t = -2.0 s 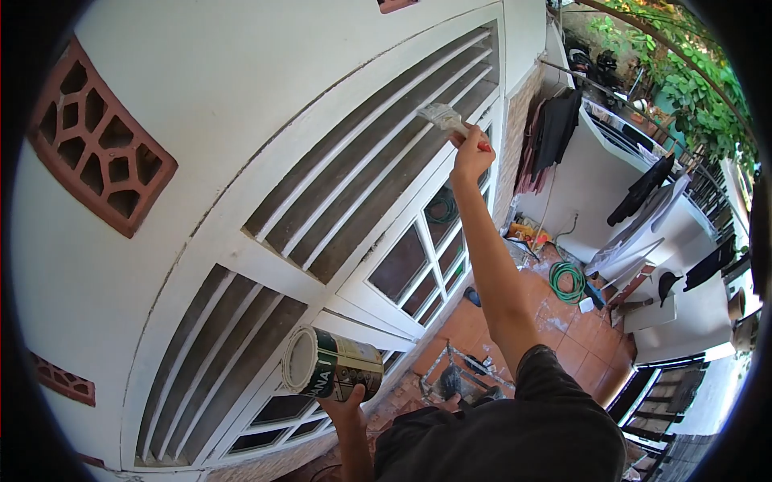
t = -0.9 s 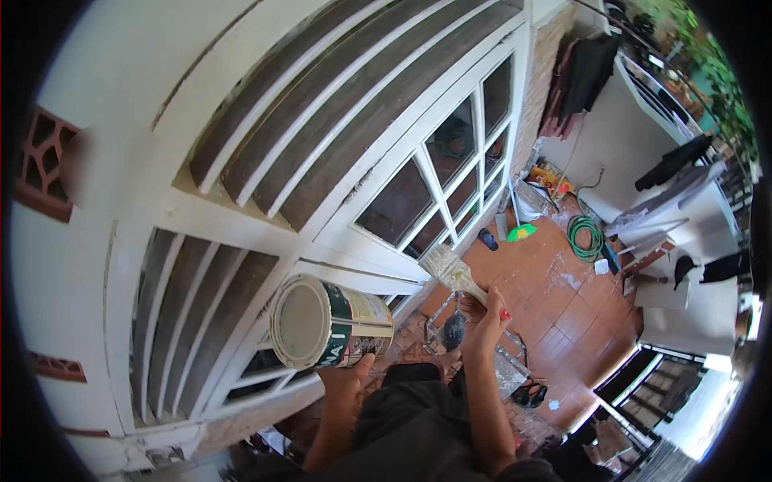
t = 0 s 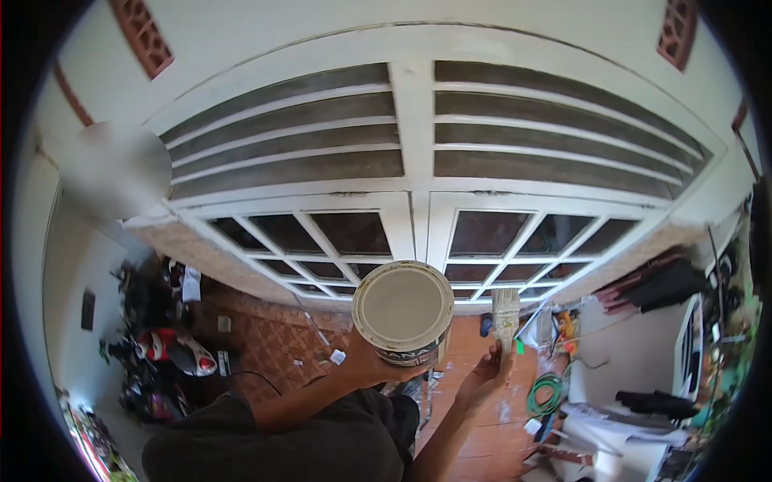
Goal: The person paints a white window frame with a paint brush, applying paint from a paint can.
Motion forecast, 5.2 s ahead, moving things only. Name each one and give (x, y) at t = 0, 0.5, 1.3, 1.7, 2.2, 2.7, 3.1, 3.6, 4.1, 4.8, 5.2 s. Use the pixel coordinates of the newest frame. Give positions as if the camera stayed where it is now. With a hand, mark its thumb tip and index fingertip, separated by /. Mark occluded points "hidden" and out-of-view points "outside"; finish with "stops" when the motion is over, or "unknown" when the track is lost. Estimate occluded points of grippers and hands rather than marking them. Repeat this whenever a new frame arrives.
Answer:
paint can: (403, 313) (329, 335) (287, 324) (308, 345) (339, 371) (358, 384) (362, 396) (362, 400) (370, 397) (364, 391) (355, 382)
paint brush with red-tipped handle: (505, 325) (466, 311) (398, 284) (396, 272) (375, 368) (380, 404) (328, 426) (333, 409) (351, 406) (360, 402) (406, 366)
left hand: (419, 373)/(406, 316) (357, 384)/(307, 320) (315, 358)/(271, 319) (330, 378)/(281, 331) (358, 408)/(309, 343) (372, 422)/(326, 353) (375, 426)/(330, 365) (375, 423)/(332, 367) (380, 426)/(333, 365) (378, 418)/(327, 359) (371, 414)/(321, 355)
right hand: (516, 358)/(512, 339) (481, 338)/(476, 325) (424, 299)/(412, 295) (425, 299)/(415, 280) (413, 389)/(422, 365) (416, 427)/(434, 393) (324, 430)/(334, 424) (321, 414)/(335, 406) (342, 410)/(352, 401) (362, 410)/(377, 394) (454, 352)/(435, 351)

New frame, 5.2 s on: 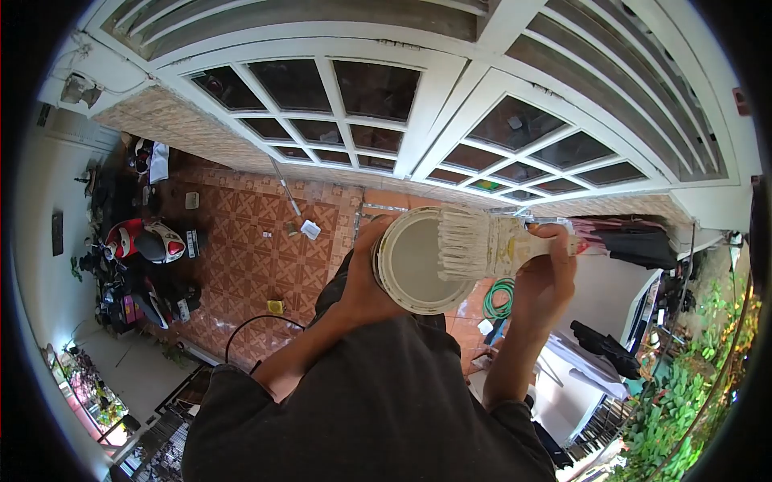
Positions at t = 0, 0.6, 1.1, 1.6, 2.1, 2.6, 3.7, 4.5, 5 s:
paint can: (426, 260) (438, 241) (469, 202) (467, 172) (474, 160) (475, 156) (487, 154) (512, 166) (514, 166)
paint brush with red-tipped handle: (507, 245) (508, 240) (524, 213) (514, 184) (511, 175) (518, 173) (539, 170) (539, 174) (536, 178)
left hand: (435, 300)/(390, 224) (447, 278)/(413, 204) (469, 233)/(456, 174) (470, 203)/(458, 157) (478, 187)/(467, 148) (476, 185)/(465, 142) (492, 161)/(471, 114) (507, 198)/(499, 132) (510, 197)/(502, 126)
right hand: (567, 237)/(544, 233) (547, 232)/(531, 225) (551, 221)/(538, 209) (528, 204)/(523, 196) (522, 199)/(518, 189) (529, 195)/(526, 186) (565, 185)/(559, 178) (573, 193)/(565, 191) (572, 196)/(563, 194)

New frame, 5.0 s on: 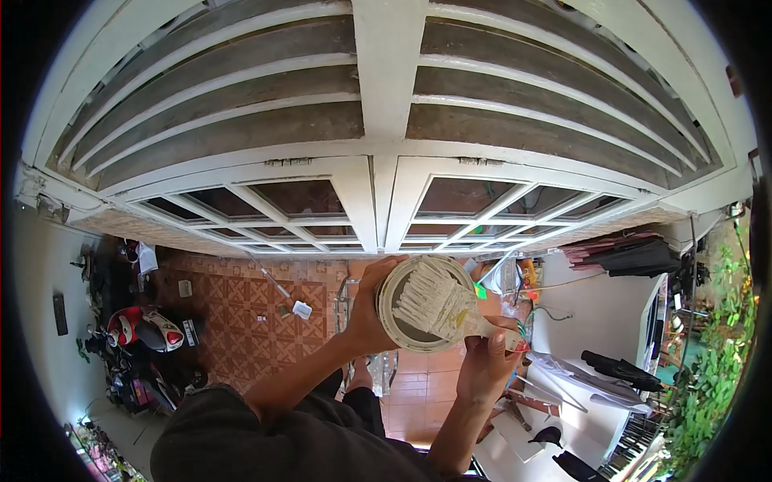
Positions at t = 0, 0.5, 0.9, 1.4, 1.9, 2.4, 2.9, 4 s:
paint can: (425, 304) (430, 301) (401, 290) (343, 267) (318, 268) (317, 270) (288, 266) (284, 264)
paint brush with red-tipped handle: (456, 313) (461, 311) (437, 299) (352, 271) (305, 265) (298, 264) (254, 253) (241, 248)
left hand: (430, 335)/(397, 263) (433, 330)/(404, 260) (418, 326)/(384, 266) (382, 307)/(339, 262) (352, 302)/(300, 257) (344, 300)/(299, 261) (322, 299)/(268, 257) (312, 301)/(265, 256)
right hand: (503, 333)/(498, 320) (510, 338)/(500, 307) (552, 328)/(522, 286) (498, 170)/(484, 132) (460, 148)/(440, 103) (447, 164)/(441, 117) (427, 106)/(421, 65) (425, 122)/(426, 76)

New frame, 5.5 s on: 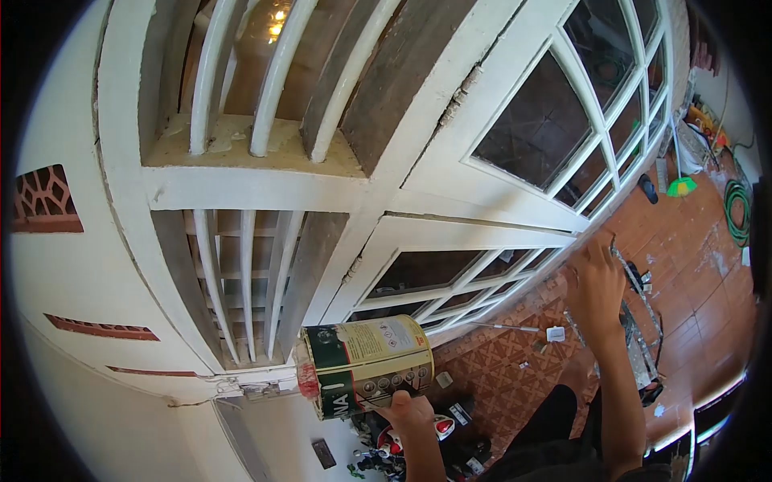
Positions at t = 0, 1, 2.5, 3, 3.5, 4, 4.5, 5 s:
paint can: (365, 364) (343, 366) hidden (344, 383) (358, 378) (369, 379) (387, 372) (449, 371)
paint brush with red-tipped handle: (303, 376) (275, 378) hidden (280, 391) (297, 386) (334, 378) (393, 367) (496, 369)
left hand: (396, 391)/(363, 362) (371, 397)/(341, 362) unknown
right hand: (568, 261)/(574, 253) (324, 44)/(279, 94) (446, 83)/(356, 127) (317, 56)/(268, 98) (553, 329)/(557, 324) (655, 281)/(655, 256) (679, 323)/(692, 296) outside/(520, 443)

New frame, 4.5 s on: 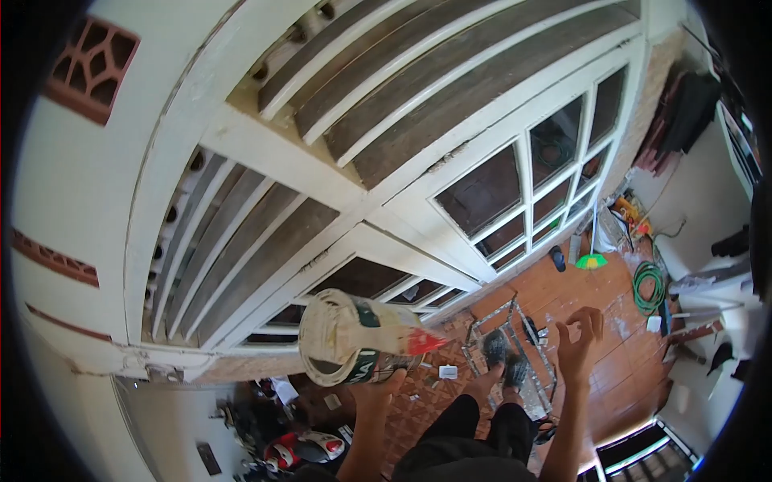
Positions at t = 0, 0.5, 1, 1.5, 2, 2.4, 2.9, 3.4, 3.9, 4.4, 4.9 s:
paint can: (357, 340) (405, 342) (424, 344) (435, 315) (429, 288) (431, 283) (447, 278) (463, 291) (462, 297) (449, 302) (450, 303)
paint brush with red-tipped handle: (362, 336) (442, 340) (484, 344) (536, 259) (485, 215) (491, 202) (503, 219) (513, 245) (509, 237) (509, 139) (470, 126)
left hand: (405, 371)/(363, 341) (452, 378)/(423, 345) (462, 371)/(435, 337) (487, 346)/(459, 321) (464, 308)/(431, 290) (465, 299)/(428, 280) (473, 289)/(435, 279) (485, 304)/(450, 290) (485, 310)/(448, 297) (475, 316)/(433, 299) (475, 315)/(435, 299)
right hand: (569, 327)/(578, 308) (482, 407)/(503, 318) (601, 362)/(577, 335) (600, 290)/(578, 272) (531, 259)/(519, 234) (528, 249)/(520, 218) (526, 265)/(526, 235) (533, 282)/(532, 258) (533, 265)/(533, 243) (536, 153)/(529, 138) (487, 133)/(480, 119)

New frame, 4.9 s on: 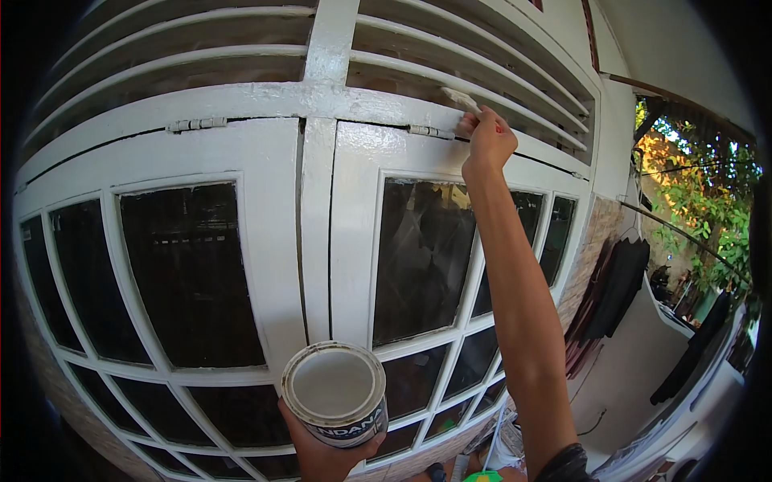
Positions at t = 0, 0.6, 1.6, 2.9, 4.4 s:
paint can: (334, 394) (316, 402) (322, 405) (293, 413) (313, 421)
paint brush with red-tipped handle: (470, 106) (472, 108) (464, 72) (416, 54) (402, 50)
left hand: (385, 436)/(303, 378) (365, 447)/(281, 387) (370, 448)/(284, 388) (340, 452)/(259, 399) (365, 463)/(280, 402)
right hand: (486, 111)/(480, 107) (489, 114)/(485, 113) (475, 84)/(471, 78) (434, 69)/(429, 65) (425, 66)/(418, 59)

